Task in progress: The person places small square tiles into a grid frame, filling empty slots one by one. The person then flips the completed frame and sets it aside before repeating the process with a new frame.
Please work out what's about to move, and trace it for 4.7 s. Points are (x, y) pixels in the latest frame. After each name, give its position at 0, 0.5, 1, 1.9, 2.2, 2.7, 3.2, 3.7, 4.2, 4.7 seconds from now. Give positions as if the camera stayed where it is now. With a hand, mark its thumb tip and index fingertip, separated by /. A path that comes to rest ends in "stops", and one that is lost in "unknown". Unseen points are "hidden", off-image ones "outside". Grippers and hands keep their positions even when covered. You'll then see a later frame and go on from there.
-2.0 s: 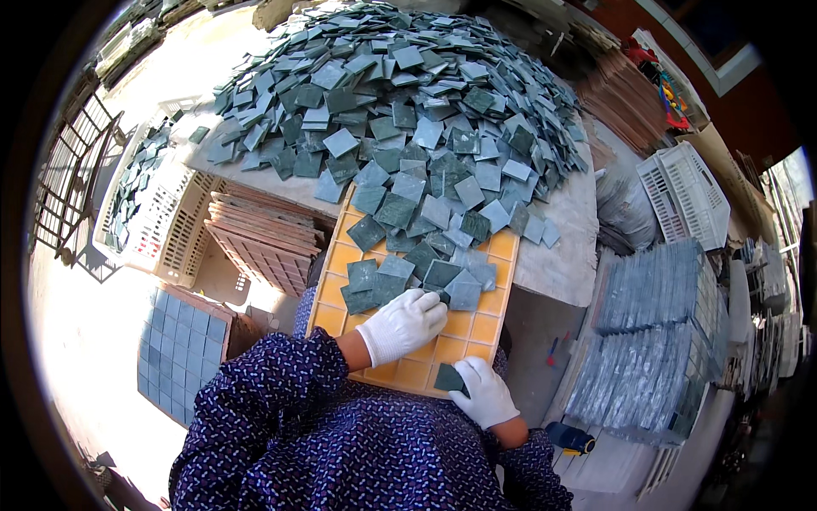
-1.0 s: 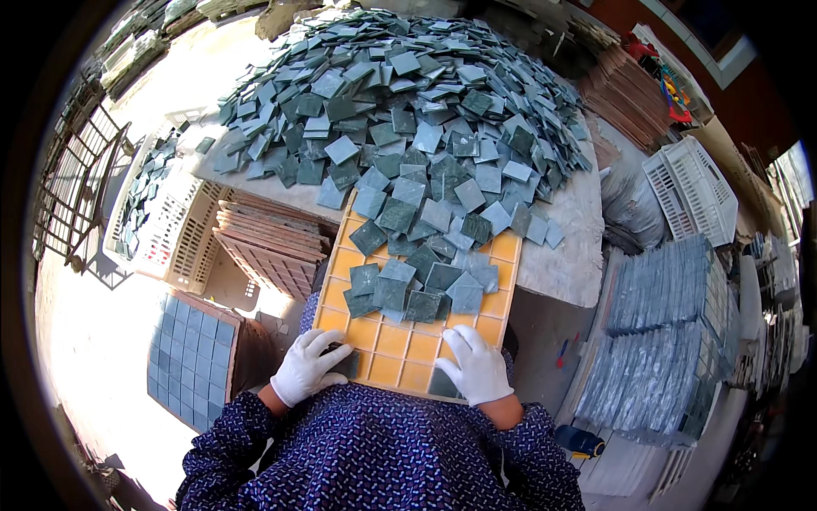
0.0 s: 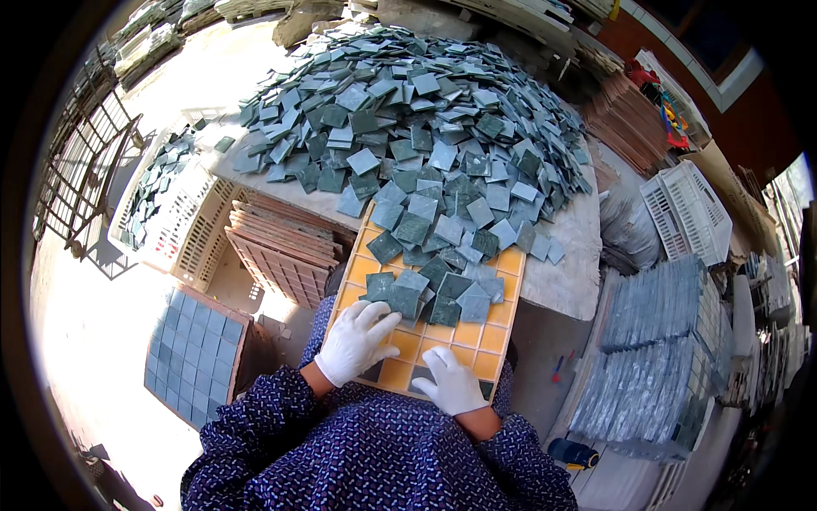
dark green square tile: (402, 301) (373, 350) (338, 331) hidden hidden (345, 327) stops
gray-green square tile: (411, 316) (408, 329) (393, 374) (395, 374) (395, 374) (395, 374) (395, 374) (395, 374) (395, 374) hidden
dark green square tile: (379, 285) (379, 285) (379, 285) (369, 335) stops
blue-gray square tile: (412, 281) (412, 281) (412, 281) (412, 281) (412, 281) (402, 281) (414, 302) (416, 300) (396, 344) (396, 345)
dark green square tile: hidden (446, 311) (446, 311) (446, 311) (446, 311) (440, 319) (434, 328) (452, 335) (432, 352) (430, 354)
left hand: (394, 353)/(397, 318) (372, 371)/(382, 332) (340, 352)/(344, 313) (356, 350)/(362, 320) (343, 348)/(352, 317) (343, 350)/(356, 321) (389, 360)/(406, 332) (409, 314)/(423, 288) (392, 355)/(402, 329) (410, 355)/(419, 323)
right hand: (419, 381)/(426, 354) (406, 345)/(413, 317) (392, 391)/(397, 370) (380, 351)/(378, 315) (377, 357)/(379, 326) (395, 300)/(411, 271) (445, 321)/(441, 309) (460, 331)/(458, 320) (433, 363)/(436, 344) (454, 339)/(473, 315)

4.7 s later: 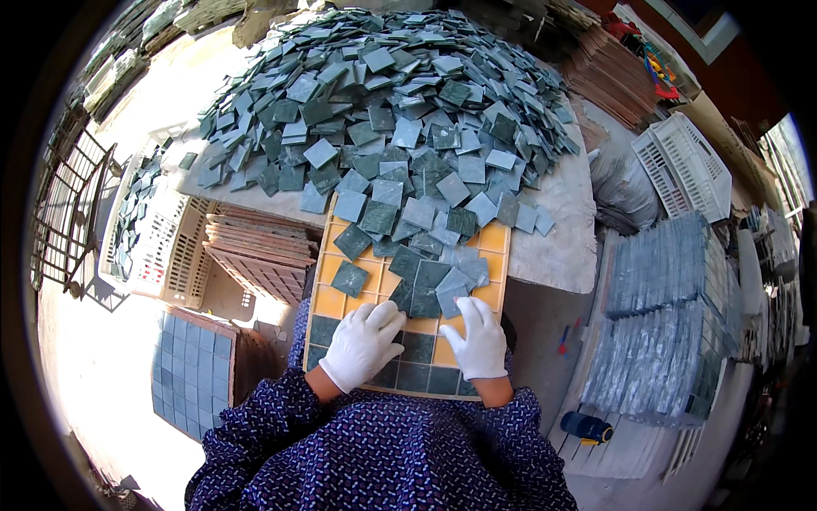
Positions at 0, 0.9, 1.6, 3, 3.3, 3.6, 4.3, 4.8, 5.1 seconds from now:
dark green square tile: (431, 277) (483, 348) (477, 354) (477, 354) (477, 354) hidden hidden hidden hidden
blue-gray square tile: (454, 285) (454, 285) (454, 285) (482, 323) stops
dark green square tile: hidden (407, 296) (407, 296) (407, 296) (407, 296) (408, 302) (363, 293) (297, 270) (314, 290)
dark green square tile: hidden hidden hidden hidden (413, 268) (413, 268) (413, 268) (415, 266) (399, 313)
left hand: (397, 350)/(401, 316) (436, 368)/(447, 337) (449, 378)/(472, 348) (443, 322)/(451, 303) (442, 333)/(451, 310) (402, 324)/(411, 295) (362, 312)/(364, 273) (306, 291)/(298, 254) (322, 311)/(317, 274)
right hand: (442, 328)/(460, 300) (487, 348)/(487, 335) (486, 309)/(487, 288) (482, 334)/(484, 315) (469, 305)/(472, 286) (431, 287)/(432, 258) (425, 337)/(426, 306) (415, 289)/(423, 253) (403, 334)/(405, 297)

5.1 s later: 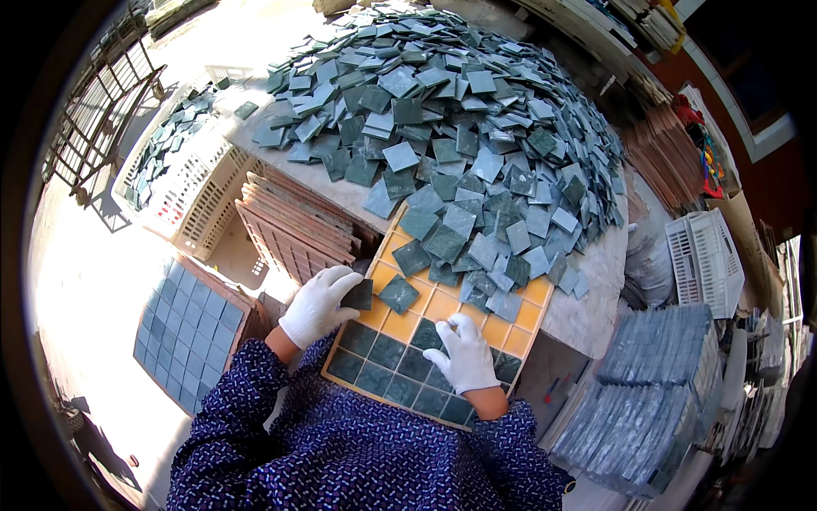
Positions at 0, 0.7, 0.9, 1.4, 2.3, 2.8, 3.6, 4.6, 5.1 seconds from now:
dark green square tile: (357, 295) (373, 284) (385, 283) stops
speckled green square tile: (398, 294) (427, 311) (426, 331) (399, 324) (399, 324) (399, 324) (399, 324) hidden hidden
green square tile: (411, 258) (411, 258) (411, 258) (411, 258) (415, 261) (372, 310) hidden (371, 309) (371, 309)
blue-gray square tile: (504, 304) (504, 304) (504, 304) (504, 304) (504, 304) (504, 304) (504, 304) (486, 347) (489, 337)
left hand: (354, 314)/(360, 277) (368, 306)/(379, 271) (378, 300)/(394, 267) (386, 288)/(397, 262) (403, 273)/(427, 248) (362, 323)/(376, 300) (431, 290)/(451, 253) (453, 336)/(462, 312) (458, 353)/(471, 331)
right hand: (426, 356)/(439, 322) (425, 328)/(439, 296) (424, 350)/(436, 315) (409, 320)/(420, 289) (414, 316)/(425, 288) (435, 276)/(455, 246) (434, 323)/(442, 305) (485, 363)/(489, 355) (487, 346)/(495, 330)

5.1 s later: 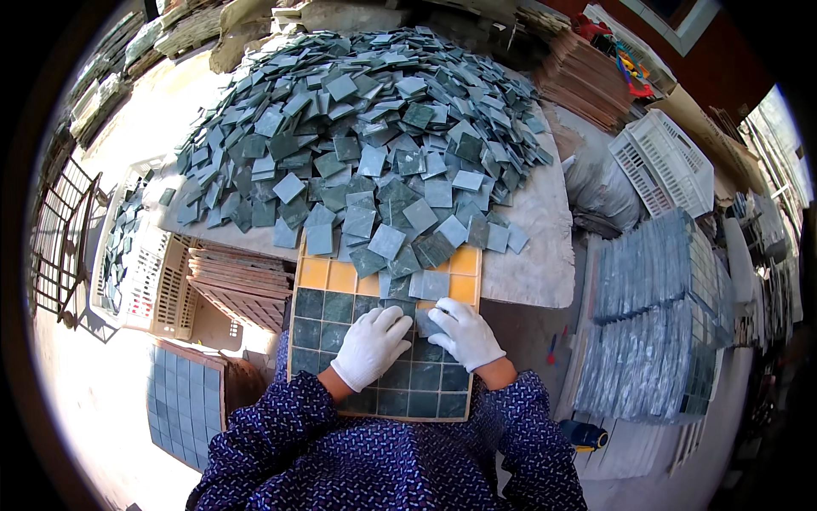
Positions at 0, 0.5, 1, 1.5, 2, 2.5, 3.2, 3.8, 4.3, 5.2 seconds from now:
blue-gray square tile: (435, 285) (435, 285) (432, 284) (459, 312) (458, 321) (458, 321) (458, 321) (458, 321) hidden hidden
blue-gray square tile: (417, 285) (417, 285) (417, 285) (423, 284) (461, 290) (460, 290) (465, 289) (460, 291) hidden hidden
gray-green square tile: hidden hidden hidden hidden (393, 284) (399, 283) (406, 282) (431, 291) stops
left hand: (406, 349)/(409, 323) (388, 367)/(395, 334) (402, 300)/(405, 274) (413, 302)/(413, 272) (452, 306)/(450, 279) (411, 304)/(414, 274) (402, 299)/(410, 267) (427, 305)/(430, 285) (435, 269)/(429, 244) (382, 306)/(387, 271)
right hand: (435, 332)/(435, 314) (432, 333)/(434, 316) (433, 300)/(440, 274) (462, 304)/(460, 293) (476, 295)/(480, 275) (463, 298)/(463, 277) (467, 304)/(470, 292) (466, 307)/(464, 299) (468, 255)/(475, 223) (445, 264)/(447, 233)

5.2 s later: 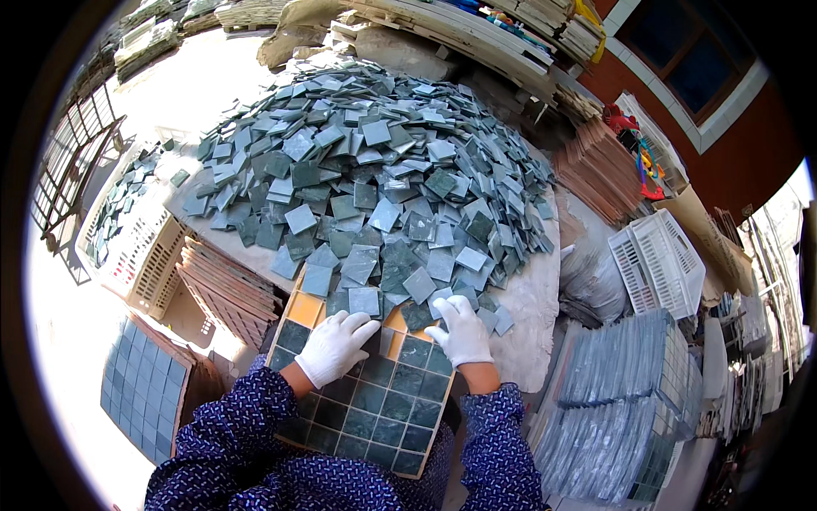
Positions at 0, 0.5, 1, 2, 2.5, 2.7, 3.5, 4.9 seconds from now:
dark green square tile: (417, 314) (415, 313) (427, 334) (428, 319) hidden hidden hidden hidden
blue-gray square tile: (364, 301) (370, 313) (376, 324) (369, 318) (372, 321) (374, 320) (373, 322) (353, 358)
left hand: (363, 356)/(376, 326) (367, 352)/(380, 321) (377, 365)/(387, 336) (379, 359)/(387, 329) (357, 331)/(360, 314) (370, 341)/(362, 318) (365, 336)/(368, 308) (327, 369)/(329, 348)
right hand: (431, 330)/(440, 302) (418, 329)/(412, 298) (425, 346)/(432, 323) (398, 360)/(400, 330) (389, 350)/(400, 321) (401, 318)/(409, 297) (394, 300)/(408, 289) (371, 367)/(369, 346)

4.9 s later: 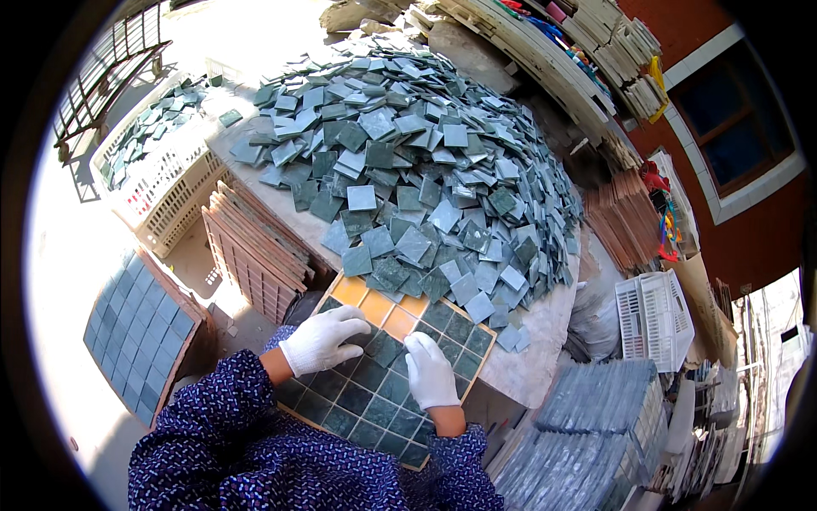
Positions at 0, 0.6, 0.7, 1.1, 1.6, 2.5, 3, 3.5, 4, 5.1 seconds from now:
blue-gray square tile: hidden hidden hidden (401, 289) (402, 289) (418, 301) hidden hidden hidden hidden
green square tile: hidden hidden hidden hidden hidden hidden (405, 252) (399, 286) (397, 284) hidden
green square tile: hidden hidden hidden hidden hidden hidden hidden (375, 231) (378, 225) (374, 268)
left hand: (360, 354)/(366, 334) (382, 298)/(392, 252) (385, 293)/(394, 246) (410, 260)/(412, 217) (384, 274)/(391, 251) (373, 321)/(380, 295) (389, 331)/(403, 305) (371, 321)/(379, 303) (379, 246)/(382, 213) (354, 326)/(351, 279)
right hand: (398, 359)/(402, 338) (400, 324)/(408, 301) (396, 314)/(405, 286) (452, 253)/(465, 231) (398, 301)/(419, 275) (412, 317)/(421, 305) (400, 256)/(430, 247) (398, 297)/(412, 275) (390, 297)/(404, 278) (369, 284)/(379, 259)

